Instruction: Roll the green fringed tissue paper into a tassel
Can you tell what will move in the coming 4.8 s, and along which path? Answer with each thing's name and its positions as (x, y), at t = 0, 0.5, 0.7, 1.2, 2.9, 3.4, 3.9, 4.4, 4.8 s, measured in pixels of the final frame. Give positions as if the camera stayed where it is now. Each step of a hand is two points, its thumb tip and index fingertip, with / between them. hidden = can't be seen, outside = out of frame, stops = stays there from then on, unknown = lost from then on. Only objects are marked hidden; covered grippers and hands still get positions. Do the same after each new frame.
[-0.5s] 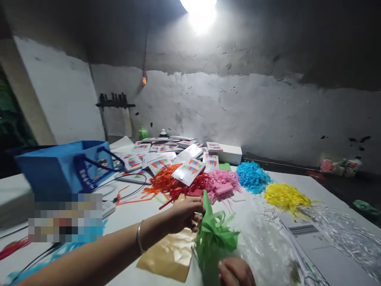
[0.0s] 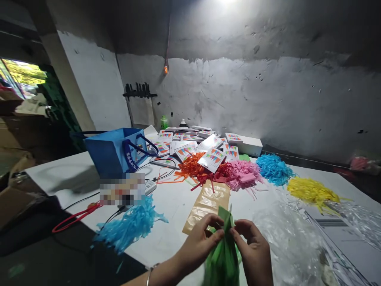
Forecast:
folded green fringed tissue stack: (223, 250) (220, 265) (219, 263) (220, 263) (184, 201) (247, 171) (270, 187) stops
green fringed tissue sheet: hidden hidden hidden hidden hidden hidden hidden (255, 276) outside
left hand: (227, 228)/(225, 226) (217, 239)/(220, 238) (218, 244)/(224, 236) (218, 245)/(223, 247) (178, 180)/(170, 177) (257, 151)/(254, 151) (300, 247)/(296, 235) (242, 266)/(253, 255) (226, 249)/(224, 259)
right hand: (230, 230)/(233, 227) (224, 242)/(224, 240) (221, 246)/(219, 238) (220, 247)/(221, 256) unknown

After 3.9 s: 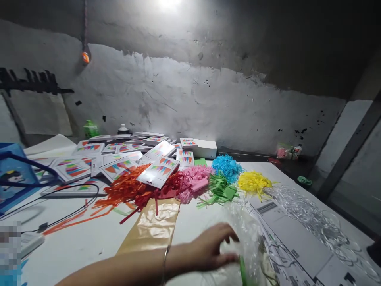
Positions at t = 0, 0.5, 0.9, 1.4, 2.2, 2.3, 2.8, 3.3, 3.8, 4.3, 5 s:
left hand: (238, 261)/(237, 244) outside outside outside outside outside outside outside outside outside outside

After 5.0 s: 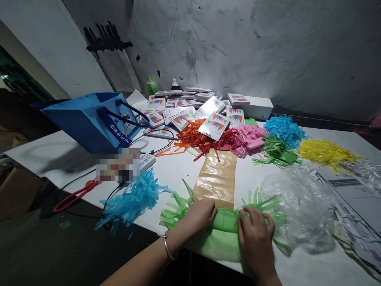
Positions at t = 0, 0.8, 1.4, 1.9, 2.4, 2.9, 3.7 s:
green fringed tissue sheet: (225, 220) (222, 225) (223, 226) (222, 227) (223, 228) stops
left hand: (215, 209)/(212, 211) (216, 230)/(216, 234) (212, 219)/(209, 222) (216, 228)/(216, 234) (213, 225)/(210, 228) (218, 230)/(214, 233) (215, 226)/(213, 229)
right hand: (241, 219)/(237, 214) (233, 239)/(226, 236) (236, 223)/(232, 220) (227, 237)/(220, 235) (238, 231)/(234, 238) (228, 237)/(220, 234) (236, 233)/(231, 235)

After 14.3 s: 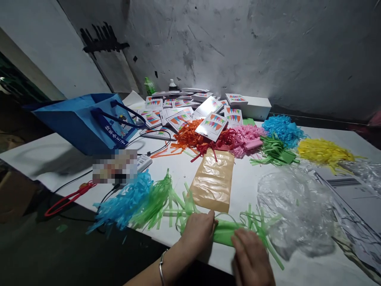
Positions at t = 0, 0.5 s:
right hand: (239, 247)/(231, 235) (229, 261)/(226, 249)

